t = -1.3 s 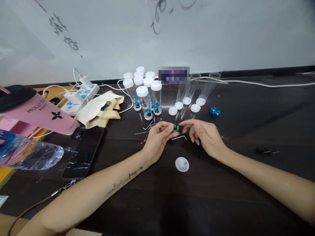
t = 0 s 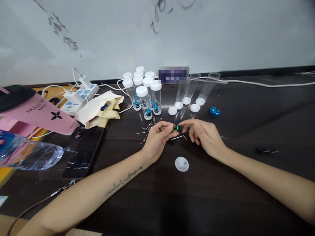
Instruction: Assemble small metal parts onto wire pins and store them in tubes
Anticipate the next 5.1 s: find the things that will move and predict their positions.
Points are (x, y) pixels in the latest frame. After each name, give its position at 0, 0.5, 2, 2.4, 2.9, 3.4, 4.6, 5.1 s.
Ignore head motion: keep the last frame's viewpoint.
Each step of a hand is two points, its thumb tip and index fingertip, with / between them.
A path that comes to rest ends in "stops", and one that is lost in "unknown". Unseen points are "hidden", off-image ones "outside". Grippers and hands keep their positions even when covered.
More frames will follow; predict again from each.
right hand: (193, 122)/(180, 126) (193, 123)/(180, 126) (194, 122)/(179, 126) (193, 122)/(180, 127) (194, 123)/(180, 126) (193, 122)/(180, 126) (193, 122)/(180, 128) (181, 130)/(182, 132)

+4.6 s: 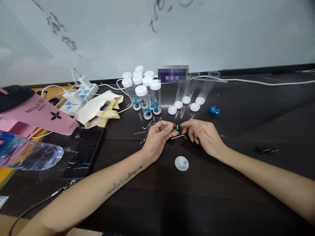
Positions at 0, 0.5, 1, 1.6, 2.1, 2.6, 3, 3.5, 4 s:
left hand: (175, 125)/(173, 127) (177, 127)/(174, 127) (177, 128)/(175, 127) (176, 127)/(176, 125) (178, 130)/(177, 130) (180, 132)/(178, 129) (180, 131)/(179, 129) (180, 132)/(180, 128) (182, 132)/(176, 132)
right hand: (192, 122)/(180, 128) (181, 130)/(181, 131) (180, 130)/(181, 135) (180, 130)/(180, 132) (180, 131)/(184, 139) (180, 133)/(183, 141) (180, 132)/(183, 140) (180, 133)/(185, 141) (178, 136)/(183, 141)

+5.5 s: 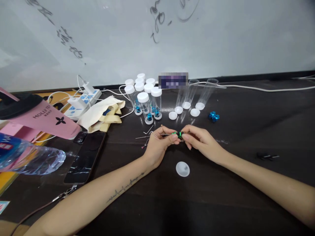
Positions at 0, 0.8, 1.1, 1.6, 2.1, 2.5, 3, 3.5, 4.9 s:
right hand: (181, 136)/(182, 138) (180, 138)/(183, 132) (180, 137)/(183, 135) (183, 133)/(182, 132) (182, 133)/(183, 140) (181, 134)/(183, 140) (180, 138)/(182, 127) (182, 134)/(183, 135) (179, 140)/(182, 127)

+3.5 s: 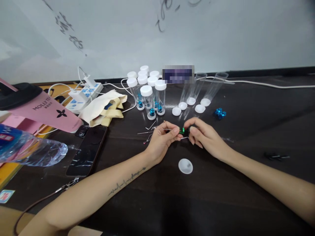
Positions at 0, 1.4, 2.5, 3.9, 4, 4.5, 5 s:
right hand: (187, 130)/(187, 131) (183, 136)/(187, 123) (184, 133)/(186, 128) (206, 117)/(187, 128) (206, 117)/(187, 128) (207, 116)/(186, 124) (208, 117)/(185, 125)

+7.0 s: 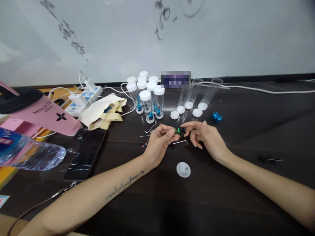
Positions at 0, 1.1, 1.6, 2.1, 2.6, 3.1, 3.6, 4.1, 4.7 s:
right hand: (200, 121)/(182, 126) (196, 122)/(185, 128) (195, 123)/(183, 130) (197, 123)/(183, 127) (198, 122)/(182, 128) (199, 125)/(181, 129) (199, 127)/(181, 130) (192, 127)/(183, 128) (184, 133)/(184, 134)

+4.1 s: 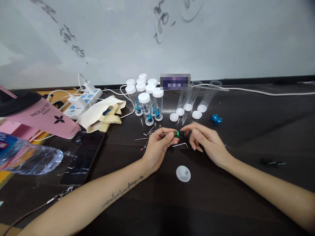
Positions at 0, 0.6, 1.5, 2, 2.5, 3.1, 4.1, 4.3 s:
right hand: (191, 130)/(182, 131) (184, 136)/(183, 137) (185, 134)/(183, 137) (200, 125)/(184, 129) stops

